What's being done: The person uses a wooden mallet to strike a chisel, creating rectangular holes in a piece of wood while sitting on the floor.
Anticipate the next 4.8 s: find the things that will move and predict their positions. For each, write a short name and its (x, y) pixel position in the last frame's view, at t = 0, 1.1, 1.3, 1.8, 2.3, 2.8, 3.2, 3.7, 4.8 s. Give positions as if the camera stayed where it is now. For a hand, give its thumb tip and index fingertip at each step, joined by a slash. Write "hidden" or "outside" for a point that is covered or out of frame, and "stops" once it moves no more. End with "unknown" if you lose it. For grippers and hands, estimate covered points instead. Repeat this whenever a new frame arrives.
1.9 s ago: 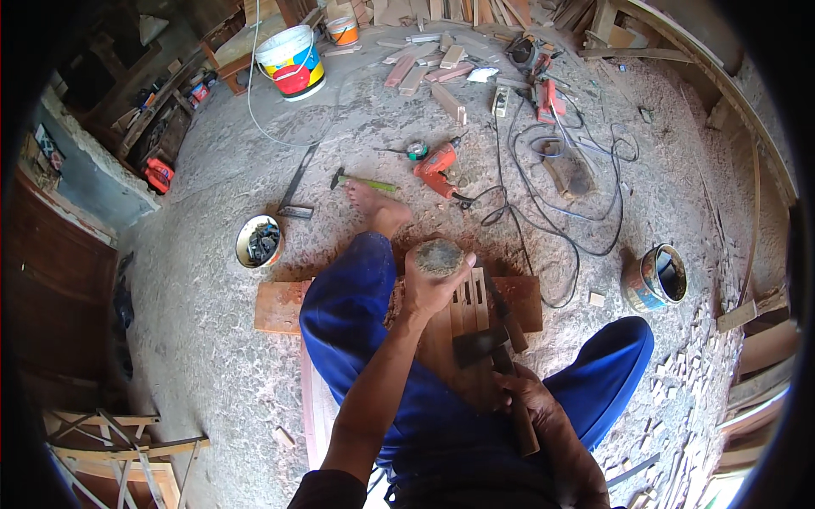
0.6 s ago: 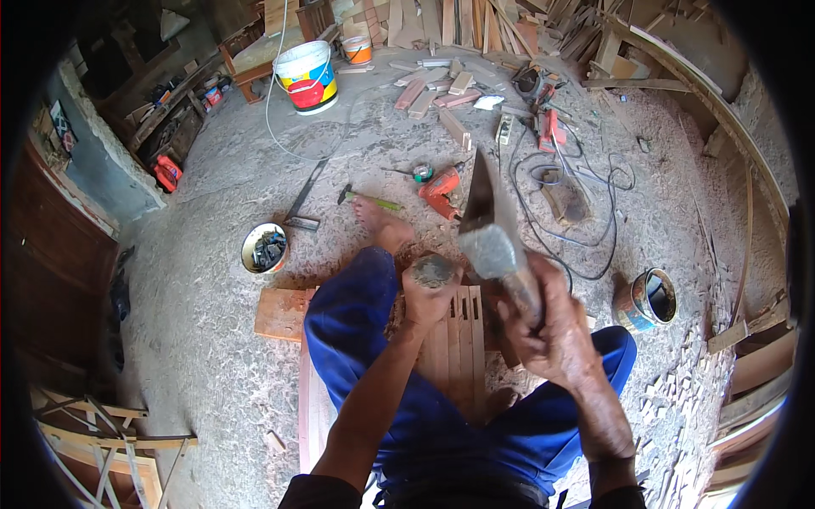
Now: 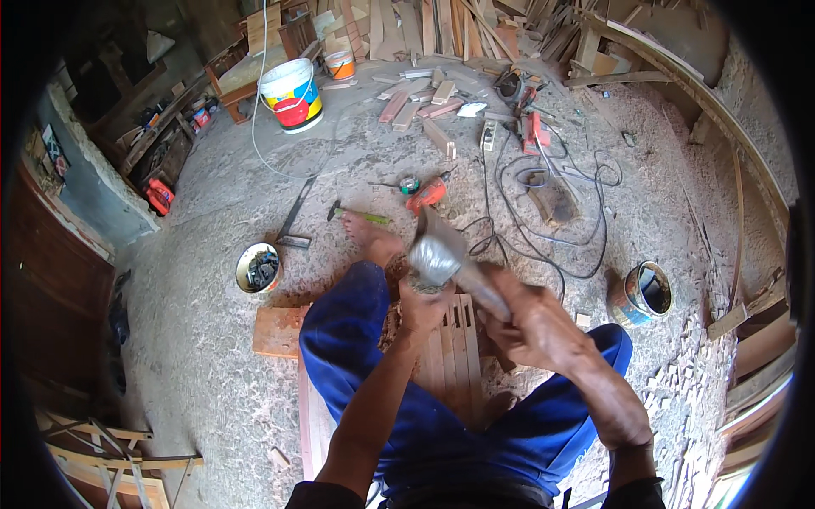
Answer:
wooden-handled chisel: (427, 284) (423, 261) (425, 262) (419, 259) (429, 268) (418, 261) (418, 249) (422, 292) (423, 250)
wooden-handled hatchet: (463, 272) (501, 350) (503, 350) (501, 350) (493, 291) (471, 224) (440, 230) (462, 274) (515, 300)
left hand: (454, 278)/(445, 275) (448, 257)/(436, 261) (453, 258)/(442, 265) (443, 253)/(436, 261) (451, 266)/(442, 270) (445, 257)/(436, 254) (441, 252)/(434, 247) (434, 283)/(427, 278) (447, 246)/(441, 248)
right hand: (487, 321)/(486, 273) (489, 381)/(492, 350) (490, 379)/(491, 353) (490, 379)/(489, 355) (484, 329)/(489, 294) (487, 273)/(485, 217) (481, 266)/(464, 218) (502, 312)/(485, 270) (505, 338)/(511, 295)

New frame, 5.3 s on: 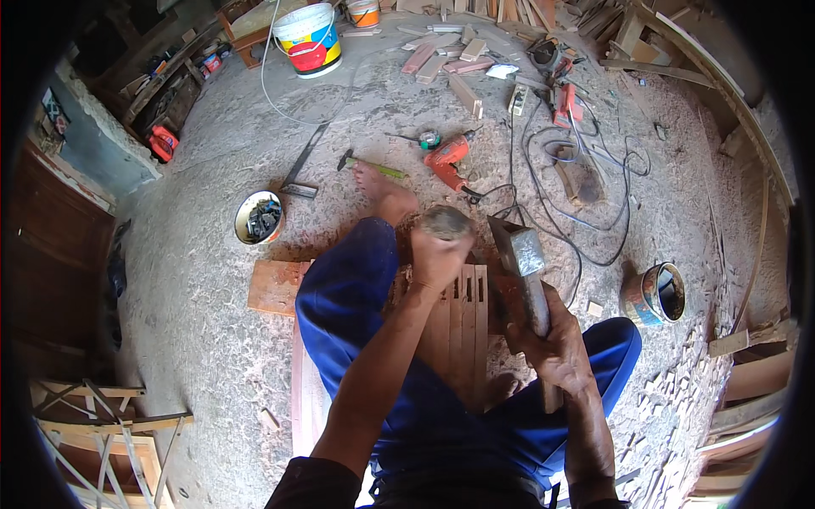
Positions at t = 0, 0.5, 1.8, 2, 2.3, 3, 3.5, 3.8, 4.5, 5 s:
wooden-handled chisel: (444, 224) (448, 224) (444, 194) (440, 268) (445, 377) (430, 259) (433, 251) (411, 244) (444, 270) (448, 264)
wooden-handled hatchet: (532, 288) (514, 240) (540, 49) (473, 215) (499, 291) (520, 275) (519, 281) (535, 288) (483, 287) (606, 291)
left hand: (474, 229)/(465, 231) (477, 227)/(471, 222) (471, 199)/(469, 199) (473, 222)/(465, 217) (473, 390)/(458, 386) (467, 258)/(452, 262) (461, 247)/(453, 255) (446, 241)/(439, 249) (469, 263)/(460, 257) (482, 274)/(467, 259)
right hand: (516, 329)/(525, 287) (530, 293)/(529, 232) (534, 154)/(531, 106) (520, 256)/(506, 220) (524, 322)/(518, 297) (509, 299)/(516, 276) (501, 309)/(508, 281) (513, 320)/(518, 291) (508, 333)/(509, 286) (590, 306)/(591, 275)

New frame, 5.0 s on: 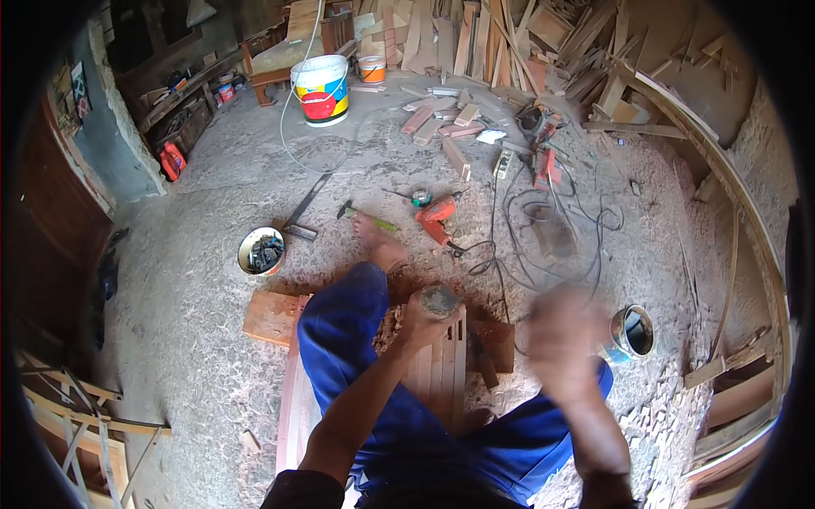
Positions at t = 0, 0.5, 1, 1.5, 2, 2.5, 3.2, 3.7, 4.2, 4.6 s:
wooden-handled chisel: (438, 303) (421, 303) (442, 272) (443, 267) (450, 268) (439, 268) (441, 271) (440, 271) (434, 258) (433, 247)
wooden-handled hatchet: (560, 305) (491, 367) (487, 378) (486, 378) (488, 378) (488, 379) (502, 324) (472, 239) (491, 163) (466, 214)
left hand: (466, 311)/(454, 299) (459, 307)/(447, 308) (470, 275)/(459, 274) (467, 269)/(458, 270) (471, 268)/(460, 273) (462, 270)/(451, 276) (468, 272)/(458, 270) (464, 276)/(458, 263) (458, 267)/(448, 254) (452, 257)/(449, 251)
right hand: (548, 318)/(548, 294) (480, 397)/(481, 376) (479, 399)/(478, 388) (478, 400)/(478, 388) (479, 399)/(478, 388) (478, 400)/(478, 387) (500, 357)/(507, 320) (498, 298)/(494, 244) (497, 240)/(499, 192) (502, 264)/(493, 212)

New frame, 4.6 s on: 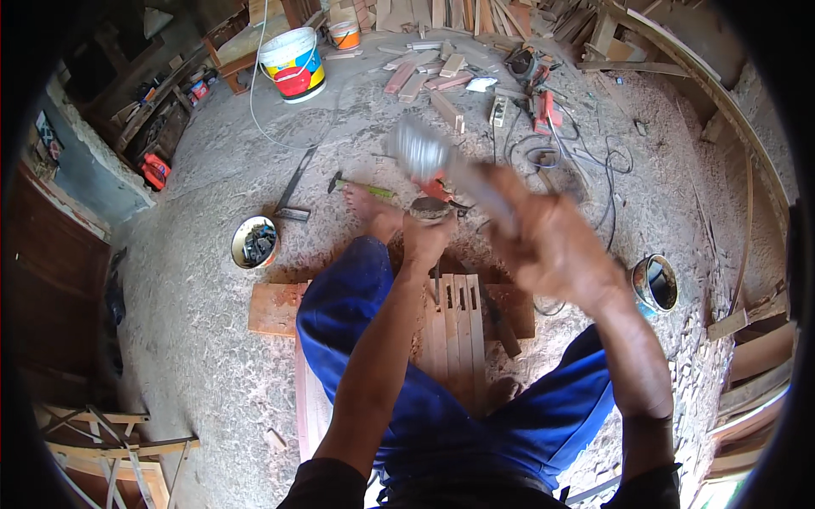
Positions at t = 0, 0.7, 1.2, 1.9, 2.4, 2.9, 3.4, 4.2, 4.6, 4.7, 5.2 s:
wooden-handled chisel: (430, 213) (431, 213) (438, 225) (436, 238) (342, 202) (432, 258) (436, 250) (448, 273) (450, 290) (452, 290) (466, 295)
wooden-handled hatchet: (461, 176) (502, 56) (467, 161) (500, 320) (475, 370) (517, 293) (515, 295) (518, 272) (485, 300) (481, 290) (500, 353)
left hand: (453, 221)/(449, 215) (455, 219)/(449, 213) (462, 229)/(456, 231) (452, 197)/(446, 204) (415, 169)/(395, 172) (465, 258)/(450, 265) (463, 248)/(455, 260) (475, 282)/(462, 272) (466, 292)/(455, 276) (468, 287)/(459, 267) (492, 269)/(474, 275)
right hand: (513, 233)/(494, 169) (508, 150)/(506, 86) (503, 225)/(488, 180) (511, 352)/(507, 318) (497, 357)/(485, 351) (503, 317)/(510, 301) (499, 324)/(502, 307) (526, 334)/(535, 271) (520, 331)/(526, 300) (506, 344)/(511, 309) (493, 384)/(493, 359)

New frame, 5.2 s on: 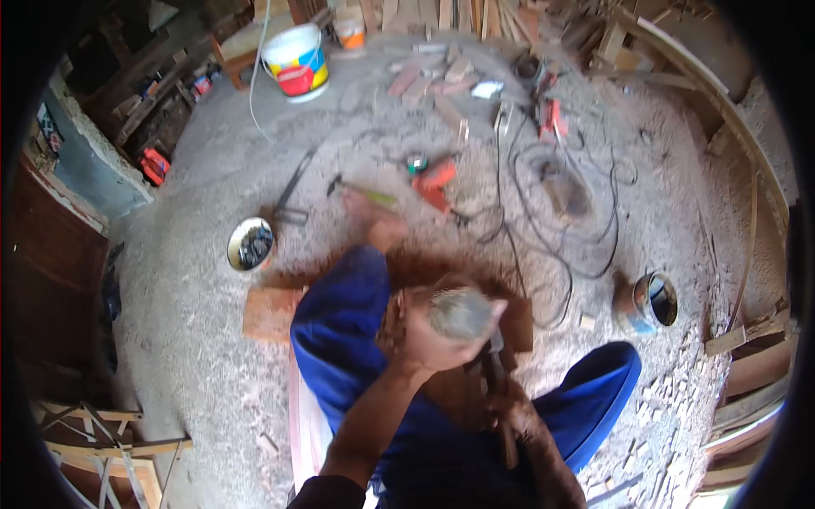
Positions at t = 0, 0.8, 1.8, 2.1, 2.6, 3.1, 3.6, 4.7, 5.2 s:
wooden-handled chisel: (458, 314) (437, 247) (441, 244) (434, 252) (424, 266) (435, 237) (424, 227) (428, 219) (441, 270)
wooden-handled hatchet: (494, 366) (499, 362) (525, 321) (515, 308) (460, 263) (472, 155) (524, 85) (461, 188) (470, 260)
left hand: (487, 288)/(468, 294) (469, 245)/(456, 254) (466, 248)/(456, 249) (460, 254)/(453, 248) (459, 261)/(453, 232) (461, 244)/(452, 231) (455, 233)/(450, 223) (453, 227)/(450, 228) (462, 255)/(459, 242)
right hand: (486, 399)/(487, 372) (494, 385)/(492, 375) (510, 372)/(522, 334) (517, 353)/(526, 300) (505, 312)/(491, 248) (512, 250)/(495, 184) (522, 179)/(519, 104) (523, 253)/(498, 180) (519, 297)/(498, 248)

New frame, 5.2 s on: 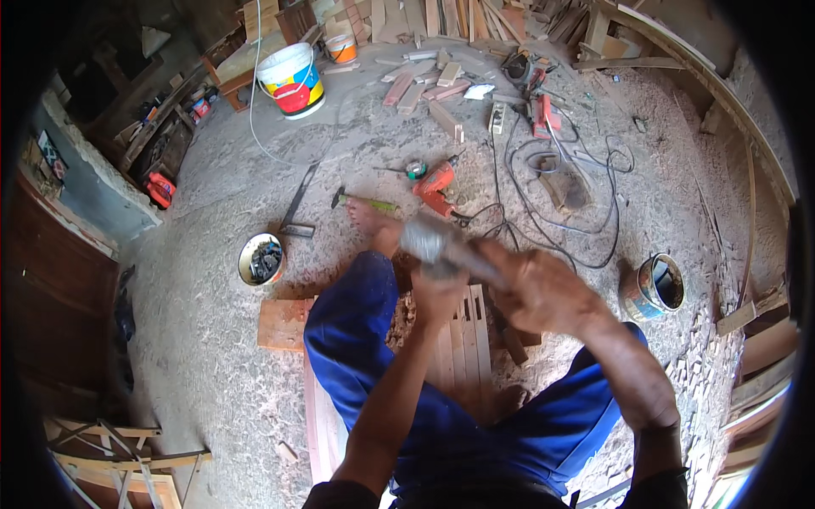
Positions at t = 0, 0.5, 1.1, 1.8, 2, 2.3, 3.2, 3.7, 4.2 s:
wooden-handled chisel: (439, 270) (434, 270) (437, 242) (439, 332) (376, 285) (379, 279) (429, 268) (449, 264) (423, 273)
wooden-handled hatchet: (461, 255) (463, 258) (511, 331) (488, 347) (478, 385) (484, 318) (516, 316) (519, 313) (495, 269)
left hand: (458, 254)/(454, 241) (457, 261)/(449, 249) (436, 233)/(431, 242) (466, 317)/(456, 321) (394, 274)/(391, 286) (416, 264)/(397, 264) (459, 266)/(449, 273) (474, 264)/(464, 276) (460, 274)/(450, 265)
right hand: (512, 285)/(486, 241) (500, 293)/(488, 260) (489, 354)/(494, 340) (515, 380)/(503, 347) (512, 388)/(502, 377) (510, 323)/(499, 316) (498, 340)/(505, 331) (500, 338)/(504, 324) (520, 341)/(514, 269)

